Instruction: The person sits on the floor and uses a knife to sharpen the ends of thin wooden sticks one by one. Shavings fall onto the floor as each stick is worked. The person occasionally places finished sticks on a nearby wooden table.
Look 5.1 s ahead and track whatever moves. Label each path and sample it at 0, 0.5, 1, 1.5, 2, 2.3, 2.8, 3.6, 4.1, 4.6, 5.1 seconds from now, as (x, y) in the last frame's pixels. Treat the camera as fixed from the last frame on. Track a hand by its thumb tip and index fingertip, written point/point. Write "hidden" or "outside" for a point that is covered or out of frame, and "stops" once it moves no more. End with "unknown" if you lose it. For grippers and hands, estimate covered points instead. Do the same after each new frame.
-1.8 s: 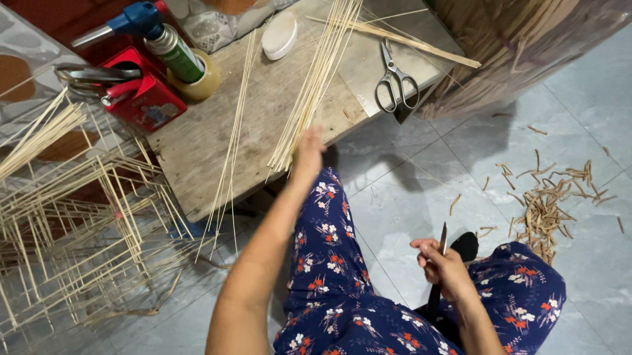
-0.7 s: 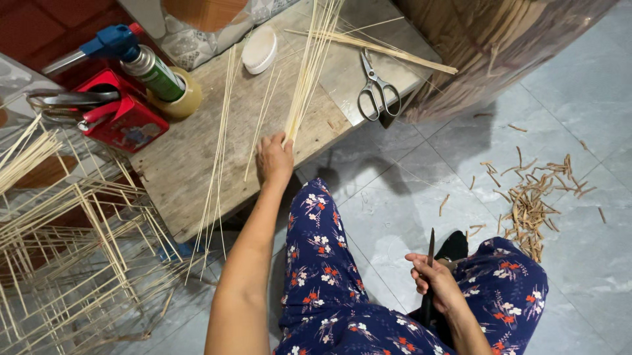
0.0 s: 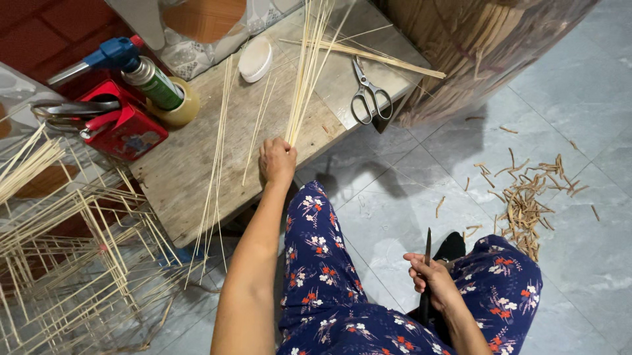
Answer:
black-handled knife: (427, 273) (427, 276) (429, 278) (428, 278) (427, 278) (429, 279) (520, 335) (510, 284) (493, 302) (486, 301) (485, 300)
long thin bamboo stick: hidden hidden hidden (306, 95) (326, 120) (345, 138) (464, 180) (488, 259) (480, 253) stops
left hand: (292, 149)/(286, 148) (289, 148)/(285, 149) (289, 148)/(286, 149) (297, 147)/(296, 141) (322, 188)/(322, 183) (357, 203)/(356, 197) (467, 232)/(465, 216) (490, 272)/(494, 260) (482, 261)/(489, 243) (480, 262)/(490, 247) (479, 258)/(493, 246)
right hand: (413, 259)/(406, 257) (415, 263)/(407, 260) (416, 264)/(408, 261) (416, 264)/(409, 261) (415, 262)/(406, 258) (434, 250)/(409, 242) (476, 298)/(479, 284) (496, 278)/(475, 252) (514, 294)/(499, 242) (503, 288)/(490, 245) (500, 288)/(489, 244)

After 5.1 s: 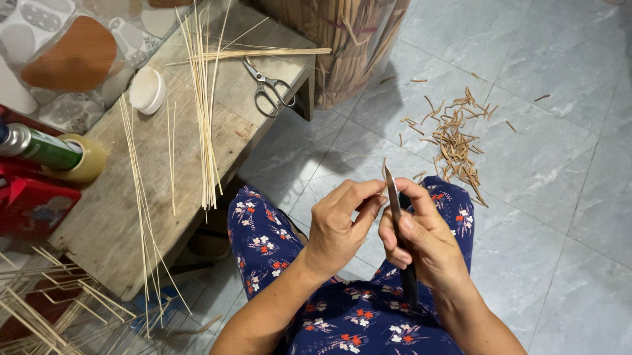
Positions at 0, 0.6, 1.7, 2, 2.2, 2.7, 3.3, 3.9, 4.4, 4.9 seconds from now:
black-handled knife: (401, 233) (401, 234) (391, 238) (388, 249) (384, 248) (398, 225) (403, 194) (445, 186) (465, 201) (420, 199)
long thin bamboo stick: (380, 194) (380, 195) (371, 188) (365, 188) (340, 183) (226, 186) (216, 181) (235, 174) (233, 160) (287, 144)
left hand: (381, 199)/(381, 183) (381, 199)/(381, 185) (365, 192)/(356, 164) (363, 185)/(363, 176) (338, 178)/(336, 173) (109, 189)/(114, 191) (80, 193)/(83, 197) (70, 194)/(77, 192) (72, 177)/(85, 179) (180, 157)/(174, 158)
right hand: (406, 217)/(392, 184) (406, 217)/(393, 186) (387, 209)/(375, 186) (372, 210)/(362, 190) (362, 208)/(353, 193) (384, 196)/(381, 183) (398, 181)/(396, 168) (438, 165)/(440, 151) (464, 163)/(465, 154) (411, 175)/(398, 176)

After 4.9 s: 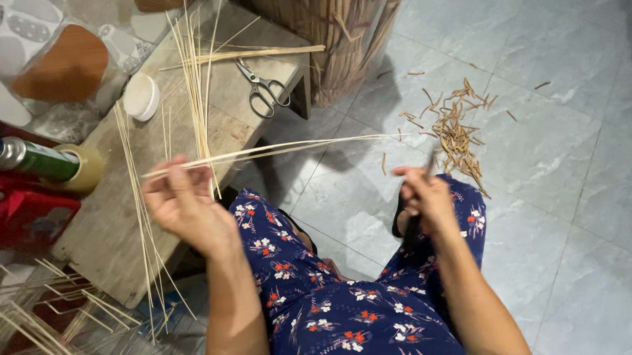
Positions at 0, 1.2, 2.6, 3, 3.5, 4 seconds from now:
black-handled knife: (420, 197) (387, 225) (386, 246) (377, 282) (371, 289) (360, 298)
long thin bamboo stick: (281, 148) (344, 213) (419, 181) (381, 168) (411, 201) (429, 200)
left hand: (172, 166)/(166, 167) (274, 220)/(273, 216) (293, 267)/(295, 250) (319, 279)/(327, 276) (315, 314)/(325, 313) (336, 285)/(345, 288)
right hand: (410, 173)/(397, 174) (379, 197)/(371, 196) (365, 230)/(354, 229) (357, 269)/(341, 237) (360, 291)/(350, 252) (356, 308)/(349, 270)

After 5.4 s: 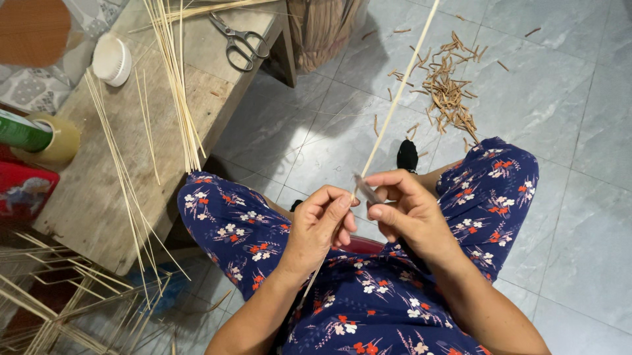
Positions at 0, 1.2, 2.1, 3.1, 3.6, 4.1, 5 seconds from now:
black-handled knife: (377, 203) (387, 195) (425, 194) (379, 202) (375, 201) (385, 197) (412, 193)
long thin bamboo stick: (380, 138) (437, 122) (347, 209) (356, 202) (358, 205) (357, 212) (357, 221)
left hand: (345, 198)/(355, 205) (344, 209)/(350, 214) (329, 220)/(334, 222) (354, 205)/(359, 212) (356, 210)/(360, 218) (355, 215)/(363, 221) (359, 223)/(363, 230)
right hand: (374, 210)/(370, 184) (380, 199)/(374, 178) (411, 173)/(406, 160) (370, 206)/(365, 186) (371, 204)/(366, 186) (380, 197)/(376, 182) (402, 176)/(399, 162)

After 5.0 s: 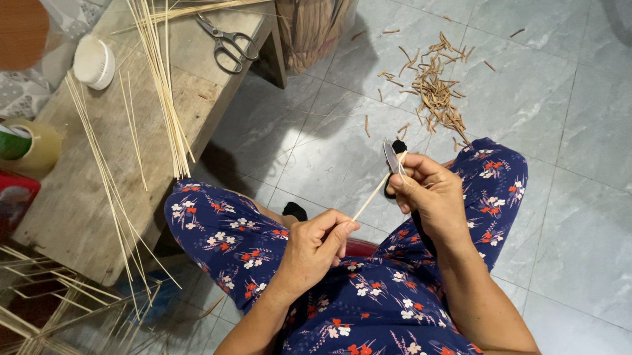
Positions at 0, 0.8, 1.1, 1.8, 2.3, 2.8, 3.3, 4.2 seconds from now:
black-handled knife: (405, 192) (415, 231) (417, 198) (432, 211) (411, 207) (404, 220) (415, 207) (418, 206)
long thin bamboo stick: (351, 221) (341, 205) (341, 206) (324, 216) (362, 184) (374, 172) (423, 148) (448, 123)
left hand: (352, 223)/(356, 230) (340, 210)/(347, 213) (335, 218)/(343, 217) (332, 215)/(335, 216) (331, 209)/(338, 201) (327, 209)/(330, 207) (337, 205)/(342, 203) (338, 203)/(344, 204)
right hand: (395, 176)/(392, 162) (383, 197)/(371, 166) (404, 172)/(393, 154) (440, 147)/(437, 128) (395, 177)/(385, 157) (380, 191)/(368, 171) (399, 178)/(387, 159) (404, 180)/(395, 154)

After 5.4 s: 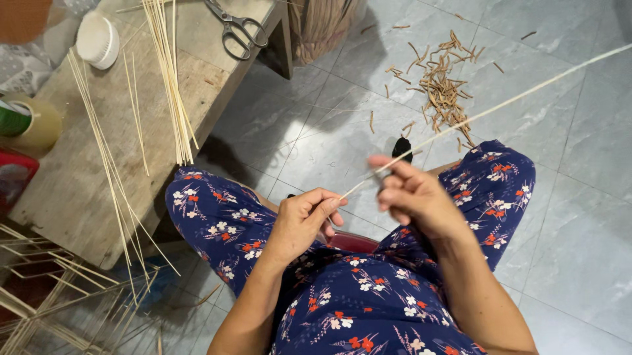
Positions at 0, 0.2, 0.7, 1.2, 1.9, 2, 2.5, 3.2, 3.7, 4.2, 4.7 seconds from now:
black-handled knife: (393, 199) (364, 200) (420, 192) (377, 196) (368, 201) (376, 208) (402, 203) (372, 199) (395, 209) (419, 195) (385, 201)
long thin bamboo stick: (474, 118) (444, 99) (469, 106) (470, 102) (474, 102) (469, 101) (483, 105) (430, 113) (433, 121) (396, 157) (337, 196)
left hand: (337, 199)/(346, 202) (337, 198)/(345, 205) (332, 203)/(343, 209) (337, 198)/(343, 199) (336, 204)/(341, 209) (332, 205)/(339, 208) (313, 208)/(304, 184) (333, 202)/(341, 193) (319, 206)/(324, 196) (308, 208)/(314, 208) (332, 201)/(338, 200)
right hand: (382, 197)/(371, 163) (358, 208)/(346, 183) (411, 164)/(400, 148) (369, 197)/(359, 171) (363, 209)/(351, 182) (363, 205)/(351, 182) (387, 178)/(378, 160) (362, 197)/(351, 179) (376, 183)/(367, 164) (407, 167)/(397, 150) (370, 189)/(362, 173)

